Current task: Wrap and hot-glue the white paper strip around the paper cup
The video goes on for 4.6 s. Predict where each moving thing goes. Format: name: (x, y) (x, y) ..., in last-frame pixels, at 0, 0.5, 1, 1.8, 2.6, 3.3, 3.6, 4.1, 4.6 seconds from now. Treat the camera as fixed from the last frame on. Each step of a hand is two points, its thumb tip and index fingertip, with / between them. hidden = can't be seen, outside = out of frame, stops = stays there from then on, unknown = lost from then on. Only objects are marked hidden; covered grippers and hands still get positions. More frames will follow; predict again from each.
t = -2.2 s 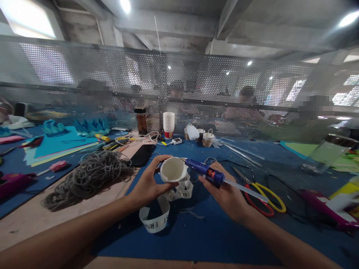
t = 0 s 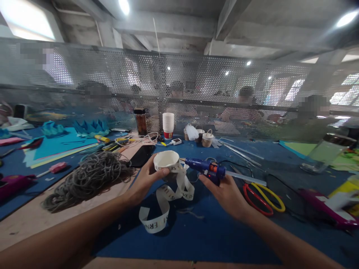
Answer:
blue hot glue gun: (206, 169) (206, 170) (205, 172) (205, 169) (207, 168) (214, 162) (221, 152) (221, 159) (224, 164)
right hand: (201, 176)/(200, 172) (200, 178)/(199, 172) (199, 180)/(199, 174) (200, 178)/(199, 173) (201, 176)/(199, 173) (206, 168)/(203, 171) (220, 158)/(223, 152) (226, 166)/(228, 158) (189, 166)/(185, 168)

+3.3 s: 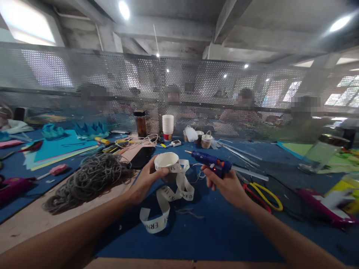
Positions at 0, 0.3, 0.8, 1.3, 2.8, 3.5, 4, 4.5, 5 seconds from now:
yarn-wrapped paper cup: (167, 167) (167, 167) (169, 169) (168, 170) (172, 179) (172, 182) (173, 186) (175, 187) (177, 184)
white printed paper strip: (163, 202) (164, 203) (163, 204) (162, 203) (163, 206) (164, 208) (164, 211) stops
blue hot glue gun: (213, 162) (220, 153) (220, 160) (222, 164) stops
left hand: (169, 169)/(170, 157) (170, 169)/(171, 158) (171, 172)/(172, 160) (172, 172)/(171, 160) (170, 176)/(178, 164) (167, 179)/(178, 170) (166, 177)/(181, 174) (167, 173)/(182, 172) (170, 172)/(183, 169)
right hand: (205, 169)/(202, 172) (219, 159)/(222, 153) (224, 166)/(226, 159) (188, 167)/(185, 169) (188, 172)/(190, 172) (188, 173)/(191, 173) (187, 175)/(191, 171) (187, 175)/(186, 168) (187, 174)/(185, 164)

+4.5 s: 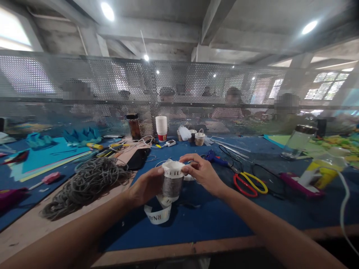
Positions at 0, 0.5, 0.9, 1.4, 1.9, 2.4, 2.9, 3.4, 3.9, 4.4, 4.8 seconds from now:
yarn-wrapped paper cup: (172, 180) (174, 178) (176, 177) (180, 174) (179, 174) (181, 172) (175, 173) (170, 172) stops
left hand: (164, 169)/(178, 167) (166, 168)/(179, 164) (167, 167)/(177, 165) (166, 168)/(166, 163) (166, 171)/(169, 166) (173, 172)/(169, 159) (181, 173)/(180, 164) (178, 173)/(173, 166) (180, 177)/(174, 164) stops
right hand: (182, 168)/(181, 163) (182, 167)/(180, 159) (183, 167)/(182, 157) (187, 163)/(187, 154) (186, 164)/(186, 155) (186, 163)/(188, 154) (180, 168)/(184, 158) (185, 175)/(178, 167) (181, 175)/(176, 171) (181, 180)/(173, 175) (182, 173)/(176, 170)

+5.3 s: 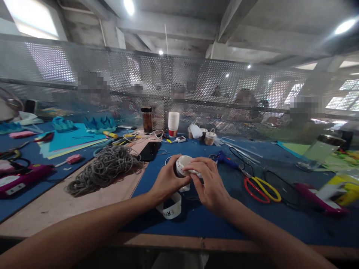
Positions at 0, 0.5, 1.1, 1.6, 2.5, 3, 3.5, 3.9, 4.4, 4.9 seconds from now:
right hand: (194, 176)/(186, 169) (198, 171)/(191, 166) (198, 171)/(192, 166) (191, 175)/(188, 171) (190, 174)/(189, 172) (194, 170)/(193, 167) (192, 173)/(191, 173) (195, 170)/(193, 168) (198, 166)/(193, 166) (195, 170)/(192, 169)

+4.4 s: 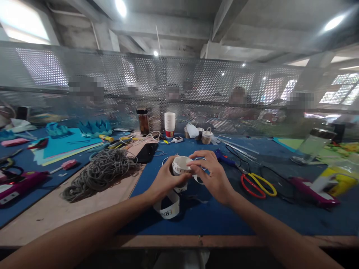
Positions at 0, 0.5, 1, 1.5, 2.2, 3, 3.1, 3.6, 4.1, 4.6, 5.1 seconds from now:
yarn-wrapped paper cup: (181, 169) (181, 170) (182, 170) (184, 171) (185, 170) (179, 176) (179, 178) (174, 184) (172, 186) (168, 189) (162, 209)
white printed paper strip: (174, 199) (174, 199) (173, 197) (174, 197) (174, 198) (174, 207) (174, 208) (171, 214) (173, 212) (177, 212) (188, 198)
scissors with red and yellow handles: (254, 181) (254, 181) (254, 181) (254, 181) (254, 181) (254, 181) (253, 182) (253, 180) (299, 196) outside outside
left hand: (191, 174)/(185, 163) (192, 174)/(186, 163) (190, 170)/(185, 162) (185, 164)/(188, 160) (181, 160)/(186, 160) (177, 168)/(182, 164) (177, 172)/(184, 166) (173, 180)/(179, 169) (170, 180)/(177, 170) (168, 180)/(173, 175) (160, 198)/(169, 186)
right hand: (193, 165)/(188, 165) (191, 169)/(188, 169) (194, 163)/(190, 155) (193, 163)/(192, 154) (193, 163)/(194, 151) (254, 179)/(255, 177) (257, 182)/(260, 181) (258, 184)/(258, 177) (313, 203)/(315, 201) outside outside

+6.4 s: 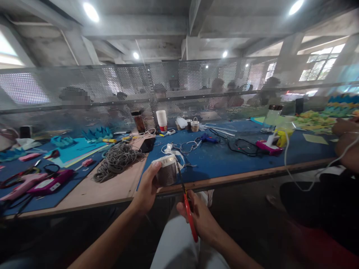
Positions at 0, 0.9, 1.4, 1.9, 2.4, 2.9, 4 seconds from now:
left hand: (160, 162)/(168, 158) (163, 162)/(172, 158) (166, 164)/(170, 158) (159, 163)/(166, 159) (161, 163)/(169, 159) (162, 165)/(168, 162) (166, 173)/(159, 161)

